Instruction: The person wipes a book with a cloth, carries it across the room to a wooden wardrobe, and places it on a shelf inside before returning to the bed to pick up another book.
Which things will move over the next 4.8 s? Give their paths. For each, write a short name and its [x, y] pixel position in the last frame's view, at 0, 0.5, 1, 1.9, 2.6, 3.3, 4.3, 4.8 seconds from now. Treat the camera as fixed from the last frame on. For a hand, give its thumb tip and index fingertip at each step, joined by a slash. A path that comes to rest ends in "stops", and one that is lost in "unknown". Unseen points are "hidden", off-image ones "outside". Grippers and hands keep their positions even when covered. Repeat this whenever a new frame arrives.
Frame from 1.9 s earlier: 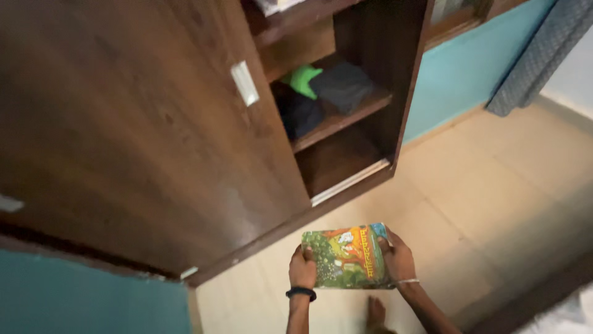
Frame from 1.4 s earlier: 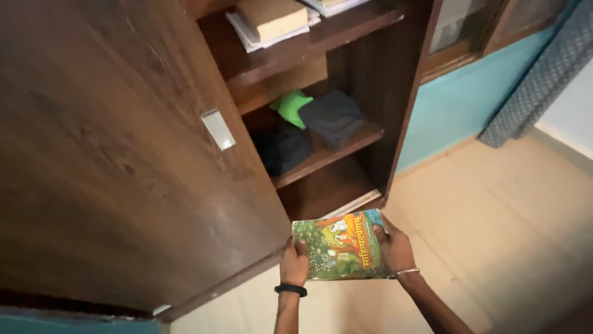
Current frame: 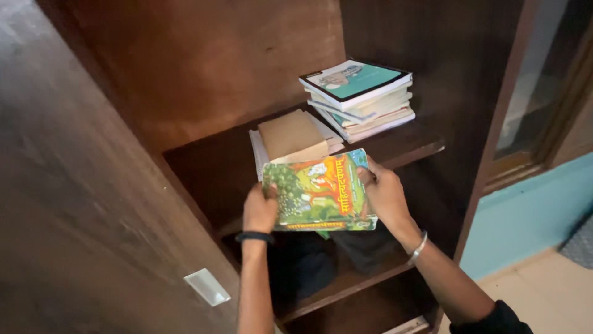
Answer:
thick green and orange illustrated book: [319, 192] [306, 143] [299, 132] [295, 130] [291, 120] [289, 117] [297, 118] [297, 118]
left hand: [272, 185]/[270, 184] [266, 128]/[265, 135] [273, 105]/[269, 110] [294, 110]/[291, 101] [285, 118]/[282, 105] [284, 117]/[283, 108] [293, 151]/[288, 132] [311, 182]/[305, 160]
right hand: [360, 169]/[361, 152] [348, 132]/[350, 114] [321, 142]/[337, 111] [291, 154]/[292, 124] [287, 144]/[299, 114] [286, 140]/[296, 114] [307, 153]/[306, 135] [318, 186]/[318, 166]

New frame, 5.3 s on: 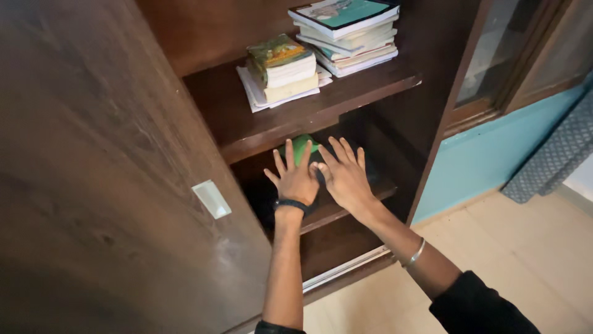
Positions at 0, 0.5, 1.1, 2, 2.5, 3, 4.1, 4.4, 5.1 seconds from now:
left hand: [313, 166]/[308, 141] [324, 217]/[319, 187] [321, 297]/[320, 266] outside outside outside unknown
right hand: [322, 167]/[322, 148] [328, 215]/[330, 194] [324, 301]/[331, 275] outside outside outside unknown

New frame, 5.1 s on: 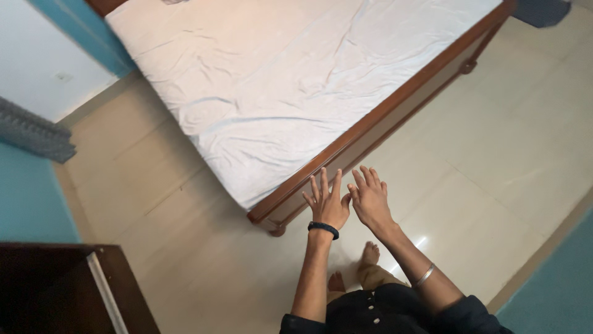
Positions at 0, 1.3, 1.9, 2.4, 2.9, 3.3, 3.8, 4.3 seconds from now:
left hand: [349, 196]/[339, 171] [476, 128]/[477, 104] [524, 117]/[525, 94] [553, 109]/[555, 86] [591, 84]/[592, 61] outside outside outside
right hand: [351, 187]/[355, 172] [482, 119]/[487, 110] [534, 106]/[539, 98] [564, 100]/[572, 92] outside outside outside outside

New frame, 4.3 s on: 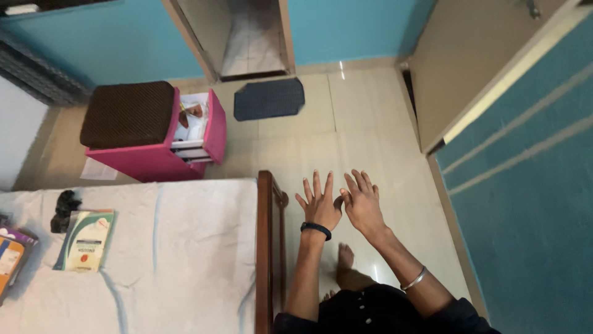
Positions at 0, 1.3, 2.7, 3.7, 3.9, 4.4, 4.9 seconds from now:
left hand: [341, 199]/[330, 174] [319, 101]/[306, 83] [211, 32]/[192, 27] [165, 40]/[146, 40] [154, 41]/[135, 42] [136, 48]/[117, 50] [113, 57]/[93, 61]
right hand: [343, 192]/[347, 177] [316, 92]/[317, 82] [210, 26]/[204, 20] [162, 35]/[156, 32] [151, 33]/[143, 31] [134, 40]/[127, 38] [109, 50]/[103, 50]

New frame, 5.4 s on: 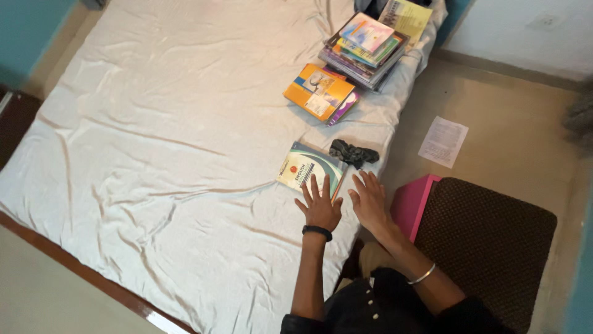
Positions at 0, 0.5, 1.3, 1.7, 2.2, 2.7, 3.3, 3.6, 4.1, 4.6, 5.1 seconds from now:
cream and teal English Language book: [311, 172] [311, 172] [311, 172] [327, 166] [334, 171] [335, 176] [333, 183] [337, 181] [339, 180] [343, 185] [335, 208]
left hand: [342, 203]/[326, 177] [334, 167]/[315, 149] [318, 154]/[305, 144] [307, 154]/[287, 145] [308, 156]/[293, 153] [302, 163]/[298, 169] [299, 172]/[296, 175] [303, 169]/[301, 173] [308, 171]/[306, 177] [315, 191]/[310, 200] [307, 238]/[304, 247]
right hand: [351, 192]/[355, 177] [343, 151]/[345, 132] [337, 148]/[343, 130] [338, 149]/[356, 133] [350, 149]/[357, 139] [350, 147]/[358, 134] [347, 146]/[354, 129] [355, 146]/[360, 126] [364, 144]/[366, 123] [368, 149]/[364, 124] [354, 182]/[345, 158]

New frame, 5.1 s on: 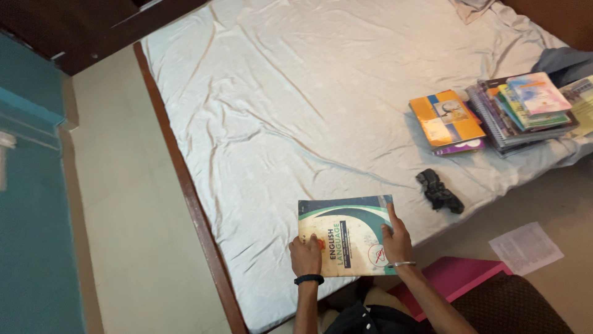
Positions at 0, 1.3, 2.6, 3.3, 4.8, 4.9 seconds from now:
cream and teal English Language book: [347, 236] [223, 259] [127, 292] [91, 271] [66, 190] [67, 183]
left hand: [314, 235]/[306, 240] [192, 268]/[189, 278] [97, 312]/[99, 320] [65, 284]/[67, 293] [42, 195]/[43, 205] [44, 189]/[45, 199]
right hand: [382, 226]/[391, 203] [251, 234]/[251, 209] [150, 264]/[147, 238] [112, 248]/[112, 223] [86, 175]/[91, 153] [84, 168]/[90, 146]

